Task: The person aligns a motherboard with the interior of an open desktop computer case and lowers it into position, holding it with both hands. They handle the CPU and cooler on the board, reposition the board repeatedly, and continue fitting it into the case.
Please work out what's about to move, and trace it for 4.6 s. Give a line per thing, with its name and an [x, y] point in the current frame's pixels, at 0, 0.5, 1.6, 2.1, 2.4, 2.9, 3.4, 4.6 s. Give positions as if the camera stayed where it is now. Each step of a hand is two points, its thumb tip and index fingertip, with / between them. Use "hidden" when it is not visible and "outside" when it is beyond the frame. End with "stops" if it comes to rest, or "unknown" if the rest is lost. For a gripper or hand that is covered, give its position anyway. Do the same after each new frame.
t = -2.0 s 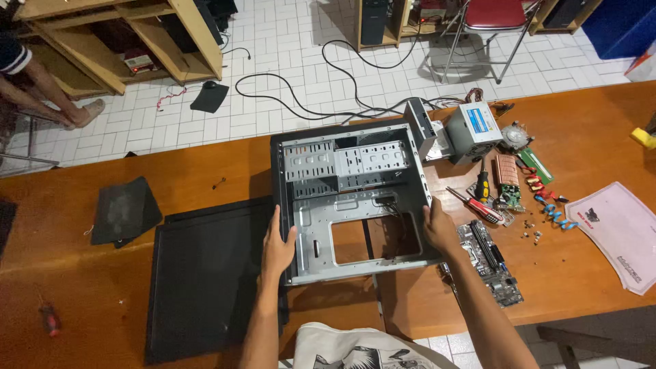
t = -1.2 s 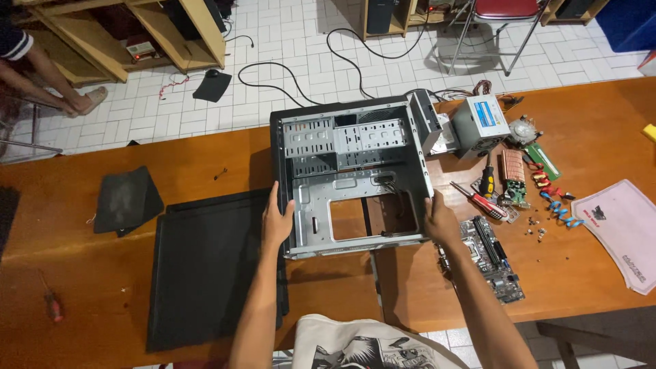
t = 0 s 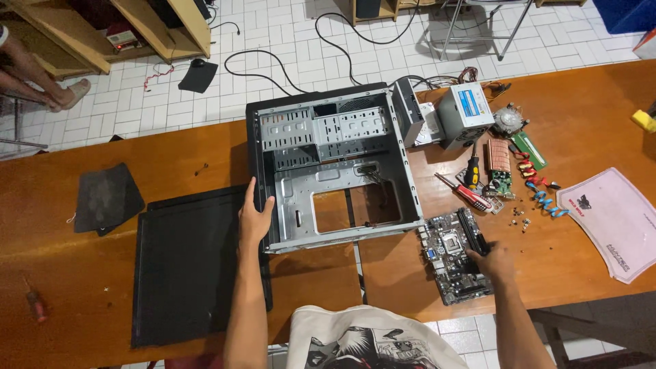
dark motherboard: [457, 256] [461, 254] [389, 211] [334, 214] [338, 212] [334, 211] [332, 212] [361, 232]
left hand: [271, 199]/[253, 179] [271, 197]/[253, 177] [321, 214]/[331, 203] [318, 210]/[321, 202] [327, 215]/[329, 207] [326, 211]/[325, 206] [323, 206]/[324, 207] [300, 195]/[328, 195]
right hand: [466, 252]/[489, 247] [473, 243]/[482, 254] [415, 185]/[423, 178] [366, 200]/[365, 195] [366, 202]/[367, 198] [363, 201]/[367, 200] [351, 205]/[362, 202] [350, 216]/[332, 214]

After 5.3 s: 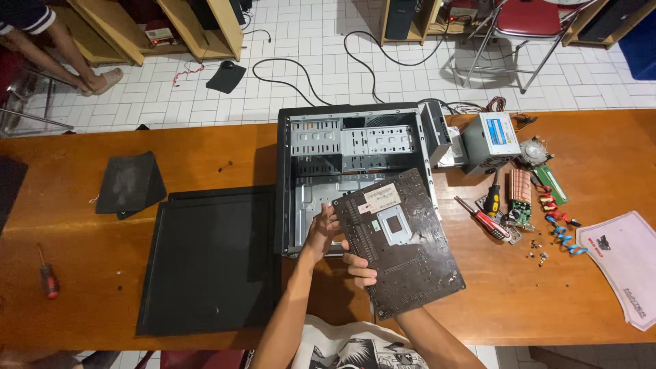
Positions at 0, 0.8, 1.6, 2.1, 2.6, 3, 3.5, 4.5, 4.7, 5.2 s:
dark motherboard: [399, 243] [382, 235] [368, 221] [370, 224] [370, 223] [369, 227] stops
left hand: [322, 203]/[346, 206] [333, 205]/[348, 207] [346, 220]/[342, 214] [351, 219]/[345, 219] [351, 217]/[344, 217] [344, 221]/[337, 220] [352, 222]/[343, 221] stops
right hand: [361, 238]/[341, 238] [381, 225]/[384, 206] [372, 219]/[389, 210] [376, 222]/[392, 206] [373, 229]/[375, 212] [383, 188]/[385, 186] [385, 180]/[385, 178] [384, 184]/[383, 179] [382, 182]/[379, 174] [379, 182]/[380, 177]

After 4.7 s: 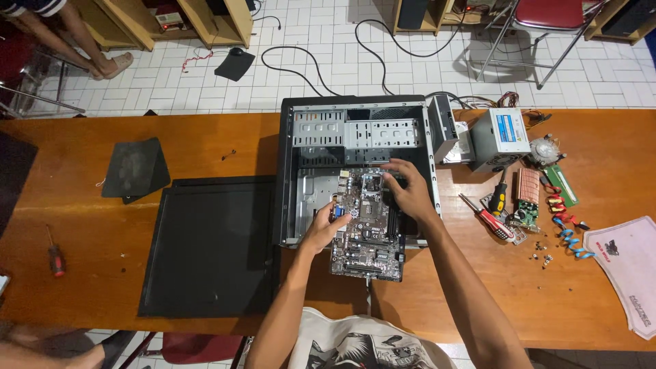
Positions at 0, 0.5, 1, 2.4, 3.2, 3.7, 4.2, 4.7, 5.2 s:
dark motherboard: [368, 223] [370, 224] [369, 222] [364, 232] [364, 238] stops
left hand: [354, 214]/[346, 214] [352, 215]/[346, 214] [351, 214]/[345, 212] [341, 210]/[334, 204] [333, 206]/[330, 207] [328, 204]/[326, 205] [330, 204]/[329, 204] [336, 200]/[319, 204] [336, 200]/[327, 197]
right hand: [385, 176]/[382, 168] [382, 176]/[383, 171] [384, 177]/[390, 163] [381, 210]/[387, 190] [398, 206]/[398, 197] [490, 241]/[488, 237] [532, 225]/[542, 221] [543, 216]/[550, 219] [549, 205]/[565, 203]

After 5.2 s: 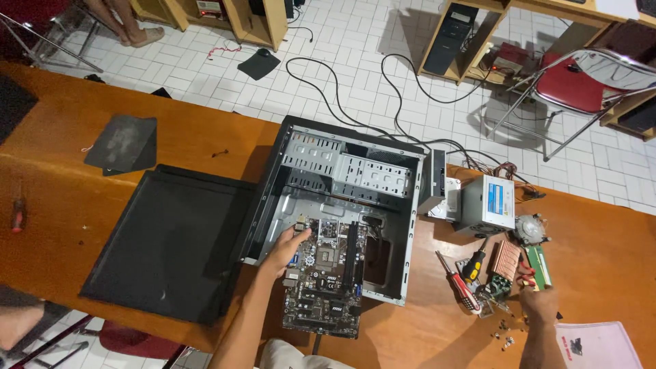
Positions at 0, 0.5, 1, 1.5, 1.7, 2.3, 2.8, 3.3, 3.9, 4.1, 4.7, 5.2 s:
small square CPU chip: hidden hidden hidden hidden hidden [492, 276] [372, 249] [351, 255] [356, 256] [356, 259] [357, 256] [367, 250]
right hand: [528, 289]/[544, 291] [512, 291]/[528, 297] [517, 292]/[524, 303] [523, 296]/[534, 299] [535, 301]/[553, 301] [508, 281]/[497, 268] [381, 256]/[384, 245] [339, 267]/[359, 239] [372, 264]/[357, 243] [371, 262]/[357, 250] [372, 252]/[359, 241] [377, 256]/[363, 245]

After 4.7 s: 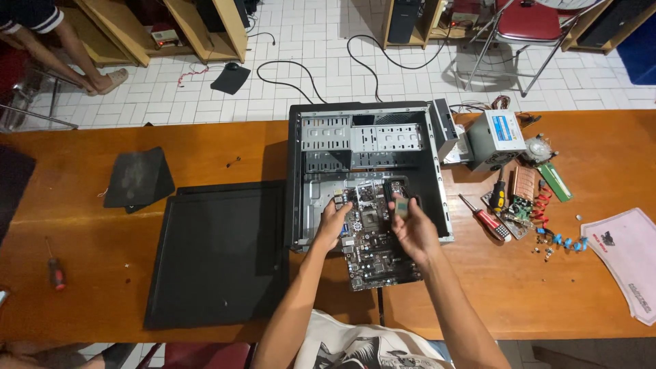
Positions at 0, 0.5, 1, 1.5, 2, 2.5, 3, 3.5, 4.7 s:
small square CPU chip: [401, 206] [408, 198] [378, 211] [372, 216] stops
left hand: [349, 204]/[347, 199] [345, 215]/[341, 201] [354, 218]/[347, 191] [350, 217]/[345, 193] [352, 219]/[346, 194] [348, 218]/[342, 197] [348, 219]/[341, 195] [348, 217]/[341, 194] [355, 210]/[338, 194]
right hand: [414, 197]/[398, 193] [420, 199]/[402, 195] [378, 223]/[377, 205] [373, 225]/[372, 210] [372, 227]/[370, 210] [371, 226]/[370, 211] [369, 227]/[371, 211] [371, 224]/[371, 211] [374, 217]/[408, 186]

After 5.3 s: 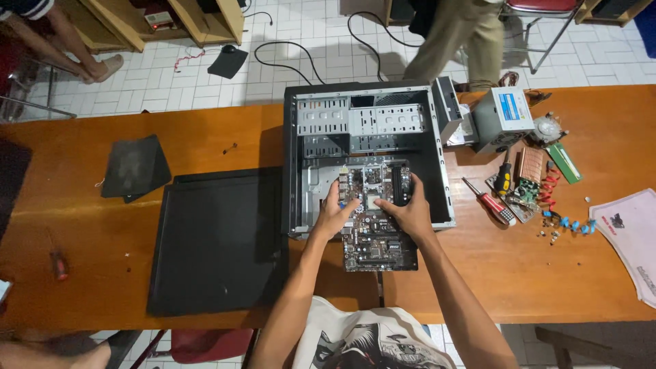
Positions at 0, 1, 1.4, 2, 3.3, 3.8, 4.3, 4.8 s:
right hand: [373, 204]/[409, 176] [370, 201]/[405, 174] [369, 201]/[405, 172] [370, 202]/[406, 172] [382, 191]/[409, 174] [396, 189]/[409, 175] [394, 171]/[389, 152] [388, 193]/[388, 189]

